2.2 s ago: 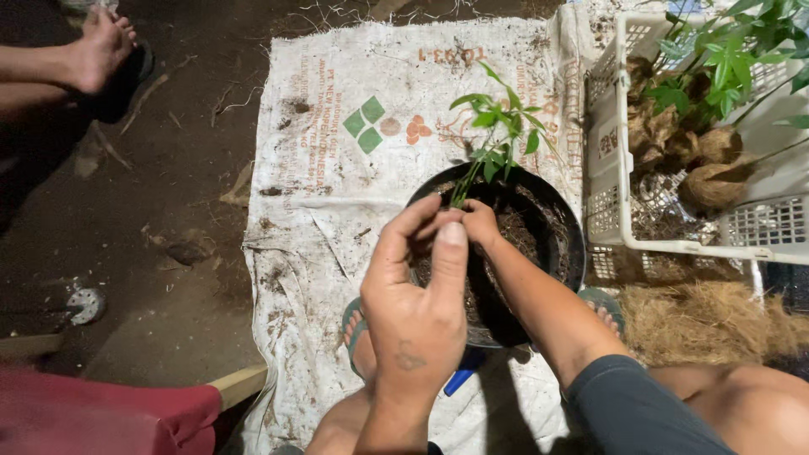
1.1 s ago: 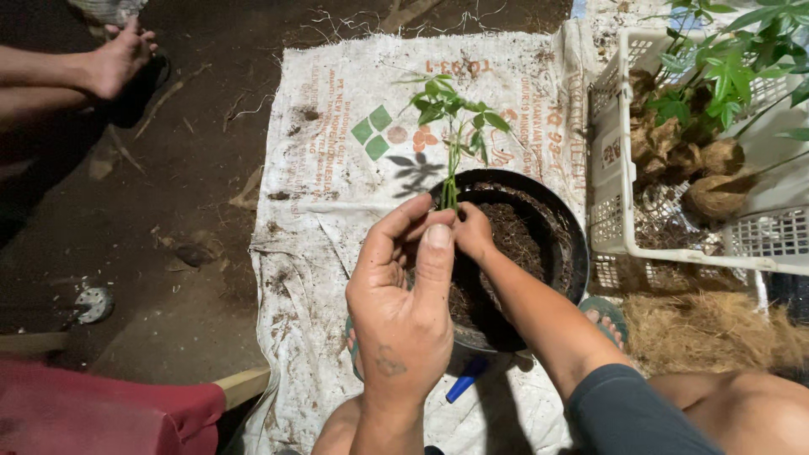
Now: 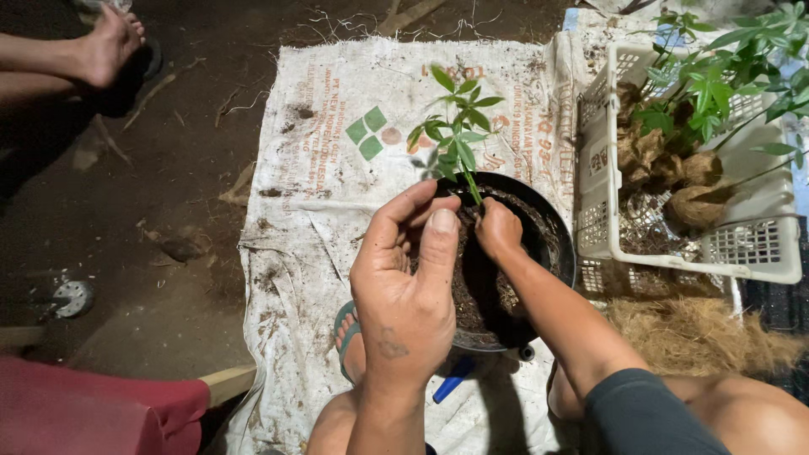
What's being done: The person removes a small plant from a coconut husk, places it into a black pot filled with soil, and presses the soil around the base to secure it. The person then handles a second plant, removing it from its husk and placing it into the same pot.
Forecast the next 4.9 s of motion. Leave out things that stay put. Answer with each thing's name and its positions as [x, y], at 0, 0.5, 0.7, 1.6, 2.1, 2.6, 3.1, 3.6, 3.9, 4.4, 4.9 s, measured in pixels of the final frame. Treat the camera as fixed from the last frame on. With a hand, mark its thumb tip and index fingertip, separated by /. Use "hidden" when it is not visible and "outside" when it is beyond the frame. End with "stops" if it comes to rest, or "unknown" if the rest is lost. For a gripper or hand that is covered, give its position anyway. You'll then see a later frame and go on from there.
seedling with curved yellow stem base: [463, 164] [472, 181] [500, 160] [539, 154] [540, 158] [525, 162] [519, 160] [508, 160] [515, 162] [523, 158] [516, 162]
pair of thin leafy seedlings: [465, 162] [487, 168] [516, 154] [555, 148] [565, 159] [555, 162] [543, 163] [540, 159] [536, 162] [532, 155] [527, 159]
left hand: [445, 217]/[434, 188] [444, 217]/[435, 193] [445, 219]/[435, 192] [540, 235]/[532, 211] [544, 245]/[531, 229] [540, 243]/[527, 218] [533, 242]/[524, 219] [524, 236]/[512, 195] [532, 236]/[523, 193] [523, 238]/[519, 186] [524, 236]/[514, 204]
right hand: [475, 212]/[483, 208] [490, 213]/[490, 207] [491, 210]/[498, 202] [544, 217]/[526, 206] [553, 226]/[540, 209] [544, 226]/[530, 206] [538, 227]/[524, 208] [538, 233]/[524, 220] [533, 237]/[516, 218] [534, 233]/[521, 208] [528, 235]/[514, 214]

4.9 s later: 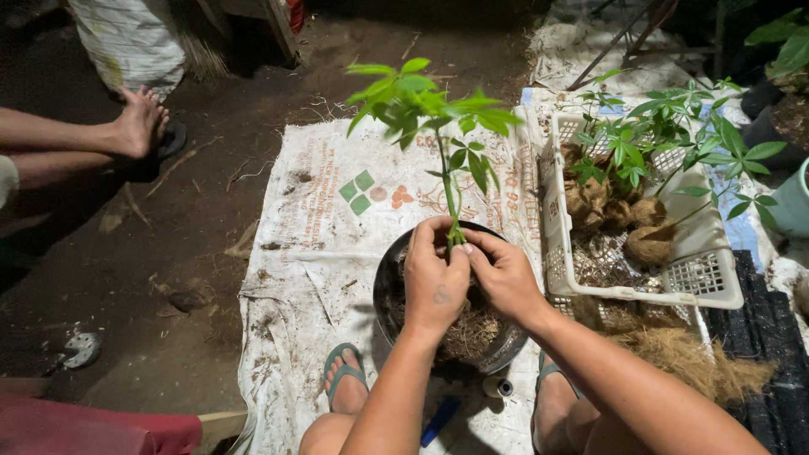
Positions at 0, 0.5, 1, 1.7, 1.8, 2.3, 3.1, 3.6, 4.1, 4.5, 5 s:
seedling with curved yellow stem base: [447, 192] [443, 198] [414, 202] [395, 207] [391, 207] [395, 209] [418, 210] [423, 216] [426, 221] stops
pair of thin leafy seedlings: [455, 190] [453, 197] [433, 204] [416, 204] [411, 203] [414, 206] [445, 214] [460, 217] [462, 218] [465, 218] [483, 221]
left hand: [456, 246]/[447, 222] [445, 238]/[440, 226] [437, 235]/[436, 223] [428, 223]/[419, 219] [426, 223]/[418, 218] [423, 226]/[412, 213] [438, 238]/[442, 235] [453, 246]/[454, 247] [454, 250]/[452, 250] [459, 255]/[457, 252] [456, 249]/[453, 245]
right hand: [466, 249]/[455, 234] [455, 265]/[449, 246] [451, 269]/[449, 256] [451, 270]/[454, 252] [450, 272]/[453, 256] [458, 270]/[457, 256] [455, 268]/[453, 256] [469, 248]/[463, 249] [472, 247]/[469, 250] [470, 241]/[463, 245] [491, 223]/[479, 235]

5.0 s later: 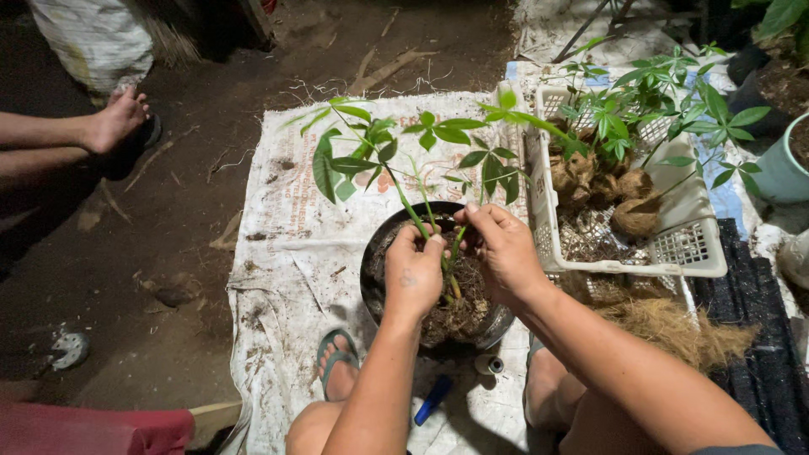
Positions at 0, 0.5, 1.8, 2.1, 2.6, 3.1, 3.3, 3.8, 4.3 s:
seedling with curved yellow stem base: [410, 209] [399, 205] [415, 195] [395, 200] [391, 214] [391, 213] [395, 211] [387, 211] [379, 218]
pair of thin leafy seedlings: [465, 206] [455, 208] [420, 182] [437, 192] [431, 198] [429, 194] [427, 193] [442, 192] [457, 193]
left hand: [439, 236]/[436, 232] [424, 253]/[431, 224] [426, 226]/[423, 203] [413, 221]/[413, 207] [423, 226]/[417, 221] [419, 222]/[415, 212] [421, 221]/[420, 214] [413, 220]/[413, 213] [415, 224]/[413, 214]
right hand: [473, 208]/[461, 221] [449, 246]/[440, 244] [438, 263]/[441, 263] [447, 242]/[445, 245] [441, 245]/[436, 245] [447, 241]/[438, 241] [441, 246]/[437, 243] [456, 227]/[454, 233] [477, 212]/[476, 210]

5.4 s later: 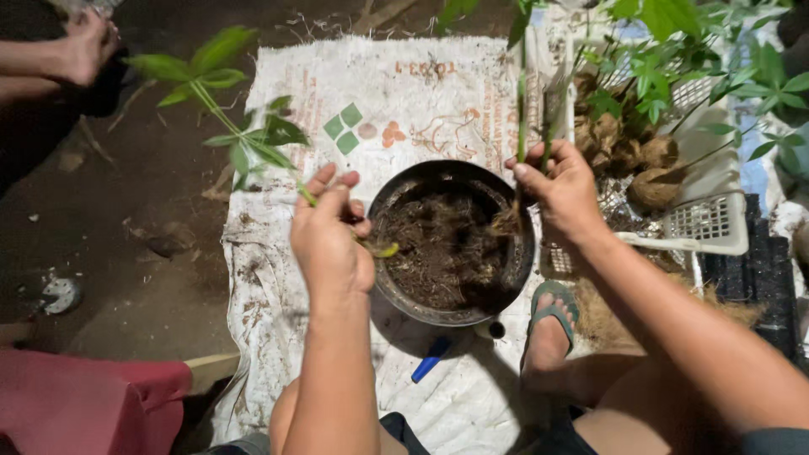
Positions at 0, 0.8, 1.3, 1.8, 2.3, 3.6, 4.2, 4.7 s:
seedling with curved yellow stem base: [297, 185] [260, 156] [266, 148] [439, 161] [516, 127] [306, 126] [295, 127] [294, 121]
pair of thin leafy seedlings: [531, 120] [427, 136] [438, 139] stops
left hand: [344, 188]/[329, 167] [308, 170]/[297, 142] [335, 165]/[323, 136] [472, 191]/[475, 157] [511, 199]/[502, 189] [338, 146]/[360, 135] [319, 140]/[339, 129] [318, 138]/[340, 123]
right hand: [517, 167]/[531, 153] [427, 187]/[433, 177] [443, 186]/[450, 177] [468, 256]/[462, 236] [486, 228]/[490, 212] [448, 266]/[458, 263] [462, 302]/[448, 287] [462, 263]/[482, 249]

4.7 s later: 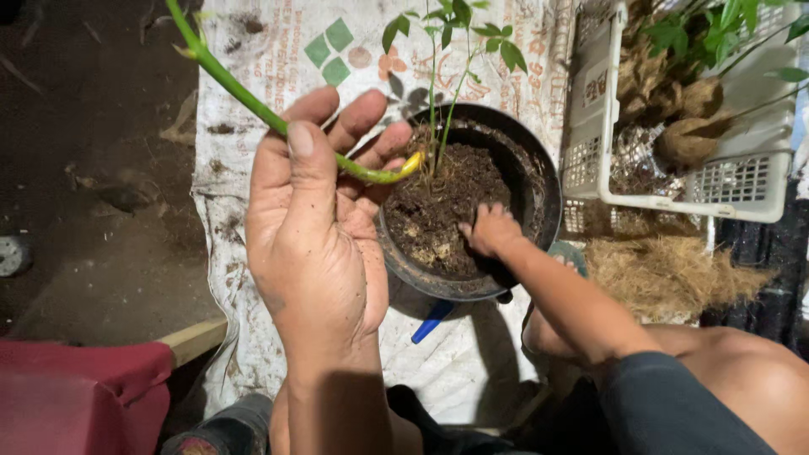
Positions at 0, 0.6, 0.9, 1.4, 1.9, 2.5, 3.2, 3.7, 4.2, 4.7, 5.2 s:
seedling with curved yellow stem base: [253, 105] [261, 99] [264, 96] [277, 93] [315, 100] [442, 95] [485, 91] [510, 53] [554, 39] [471, 92] [411, 113]
clump of dark potting soil: hidden hidden hidden hidden hidden [502, 186] [541, 189] [524, 185] [516, 187] [522, 189] [509, 188]
left hand: [297, 134]/[329, 102] [308, 130]/[339, 105] [318, 128]/[345, 101] [326, 126]/[350, 96] [383, 149]/[373, 108] [493, 165]/[489, 135] [523, 178]/[512, 162] [514, 195]/[514, 159] [547, 213]/[535, 156] [514, 191]/[510, 149] [496, 181]/[488, 144]
right hand: [463, 227]/[484, 210] [438, 271]/[438, 245] [434, 273]/[452, 245] [441, 274]/[443, 248] [439, 276]/[443, 259] [544, 165]/[499, 151] [603, 175]/[528, 154] [523, 189]/[495, 166] [539, 196]/[521, 204] [524, 198]/[518, 196] [541, 182]/[526, 151]

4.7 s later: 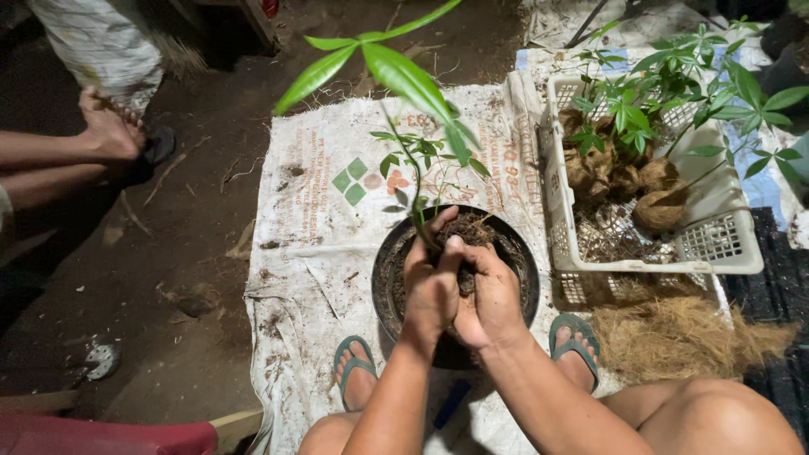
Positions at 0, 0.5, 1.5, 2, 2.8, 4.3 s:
seedling with curved yellow stem base: [417, 183] [381, 198] [345, 204] [332, 205] [326, 199] [312, 212]
clump of dark potting soil: [463, 240] [452, 239] [425, 229] [413, 229] [407, 221] [393, 226]
left hand: [455, 241]/[452, 216] [442, 235]/[436, 214] [414, 215]/[412, 201] [401, 213]/[402, 199] [391, 200]/[390, 188] [379, 210]/[378, 197]
right hand: [466, 246]/[461, 245] [470, 232]/[459, 215] [479, 293]/[488, 279] [475, 320]/[487, 309] [456, 310]/[477, 305] [455, 339]/[483, 315]

